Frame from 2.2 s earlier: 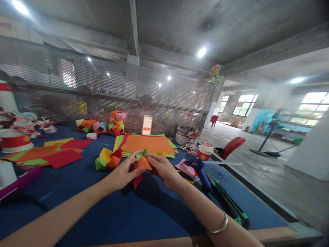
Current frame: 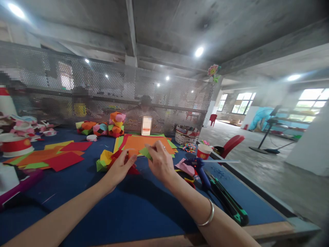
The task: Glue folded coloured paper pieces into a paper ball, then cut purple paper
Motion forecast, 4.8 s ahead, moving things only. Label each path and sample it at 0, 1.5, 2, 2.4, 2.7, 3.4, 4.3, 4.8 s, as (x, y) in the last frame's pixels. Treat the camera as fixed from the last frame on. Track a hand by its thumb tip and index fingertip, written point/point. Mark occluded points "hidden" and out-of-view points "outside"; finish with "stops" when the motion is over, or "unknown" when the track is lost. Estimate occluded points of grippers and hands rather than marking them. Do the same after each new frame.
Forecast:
orange, red and green folded paper half-ball: (135, 158) (134, 160) (132, 161) (133, 162) (133, 162) (129, 158) (132, 162) (136, 167)
yellow folded paper piece: hidden (162, 155) (160, 157) (158, 157) (158, 157) (150, 155) (145, 164) (155, 141)
left hand: (140, 153)/(137, 153) (140, 154)/(136, 158) (133, 151)/(132, 156) (133, 153)/(134, 158) (135, 152)/(135, 158) (127, 149)/(130, 153) (136, 150)/(134, 148) (139, 152)/(136, 147)
right hand: (150, 155)/(143, 148) (142, 157)/(137, 152) (157, 152)/(156, 140) (159, 155)/(164, 150) (163, 156)/(159, 152) (147, 155)/(147, 161) (141, 165)/(142, 170) (158, 145)/(151, 138)

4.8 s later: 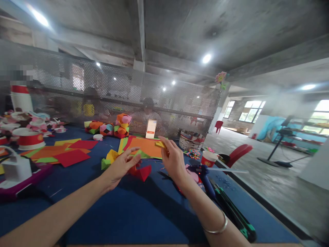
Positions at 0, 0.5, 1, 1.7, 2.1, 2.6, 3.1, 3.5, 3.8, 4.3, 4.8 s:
orange, red and green folded paper half-ball: (140, 169) (152, 175) (150, 174) (141, 175) (140, 174) (136, 164) stops
yellow folded paper piece: (160, 145) (158, 149) (158, 154) (156, 156) (154, 156) (152, 154) (148, 156) (147, 156) (147, 157) (144, 158) (144, 157)
left hand: (144, 154)/(141, 149) (151, 166)/(146, 153) (152, 175)/(154, 169) (148, 175)/(150, 161) (144, 173)/(147, 167) (137, 160)/(141, 153) (134, 158)/(138, 153) (134, 157)/(137, 153) (134, 158)/(137, 153) (133, 159)/(137, 152) (131, 158)/(135, 151)
right hand: (162, 149)/(156, 141) (162, 153)/(155, 146) (162, 156)/(157, 153) (159, 158)/(155, 154) (157, 159)/(153, 155) (155, 156)/(146, 147) (152, 158)/(144, 149) (152, 158)/(145, 149) (151, 160)/(144, 149) stops

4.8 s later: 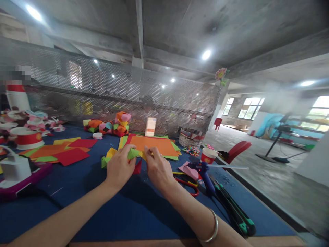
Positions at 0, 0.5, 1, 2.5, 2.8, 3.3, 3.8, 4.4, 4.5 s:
right hand: (150, 159)/(144, 148) (150, 160)/(143, 149) (148, 156)/(143, 151) (148, 157)/(141, 152) (147, 157)/(140, 154) (147, 157)/(140, 153) (148, 158)/(142, 153) (144, 157)/(140, 156) (145, 157)/(140, 157)

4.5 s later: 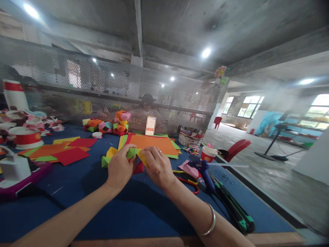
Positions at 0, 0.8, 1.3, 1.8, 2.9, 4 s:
yellow folded paper piece: (142, 158) (137, 148) (146, 150) (140, 160) (137, 155) (137, 156)
left hand: (133, 154)/(136, 148) (130, 147)/(131, 144) (139, 152)/(134, 142) (143, 168)/(150, 156) (140, 154)/(144, 153) (141, 155)/(144, 154)
right hand: (145, 155)/(140, 156) (136, 156)/(140, 151) (138, 157)/(143, 150) unknown

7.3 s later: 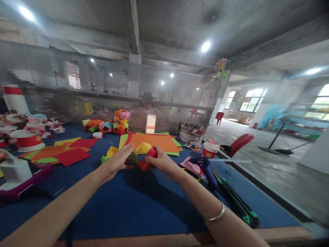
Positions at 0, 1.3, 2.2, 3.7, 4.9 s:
orange, red and green folded paper half-ball: (142, 157) (137, 154) (136, 155) (93, 134) (116, 146)
yellow folded paper piece: (143, 148) (128, 160) (128, 160) (89, 143) (112, 153)
yellow, green and red folded paper half-ball: (110, 155) (110, 155) (110, 155) (110, 155) (127, 148)
left hand: (136, 144)/(138, 149) (131, 143)/(142, 140) (129, 142)/(142, 141) (82, 127)/(93, 123) (110, 133)/(118, 134)
right hand: (143, 159)/(146, 150) (127, 172)/(144, 135) (126, 172)/(143, 137) (137, 153)/(137, 158) (140, 137)/(129, 141)

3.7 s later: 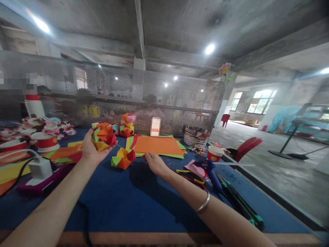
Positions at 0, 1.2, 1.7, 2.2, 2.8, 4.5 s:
orange, red and green folded paper half-ball: (104, 137) (125, 148) (134, 151) (136, 153) (136, 153) (135, 150)
yellow folded paper piece: (101, 145) (121, 155) hidden hidden hidden hidden
yellow, green and red folded paper half-ball: (123, 158) (137, 150) (150, 148) (149, 149) (148, 151) hidden
left hand: (94, 130)/(105, 127) (119, 136)/(127, 137) (135, 139)/(136, 137) (136, 140)/(137, 138) (137, 140)/(137, 140) (143, 160)/(139, 136)
right hand: (144, 155)/(144, 160) (147, 140)/(137, 144) (152, 144)/(154, 138) unknown

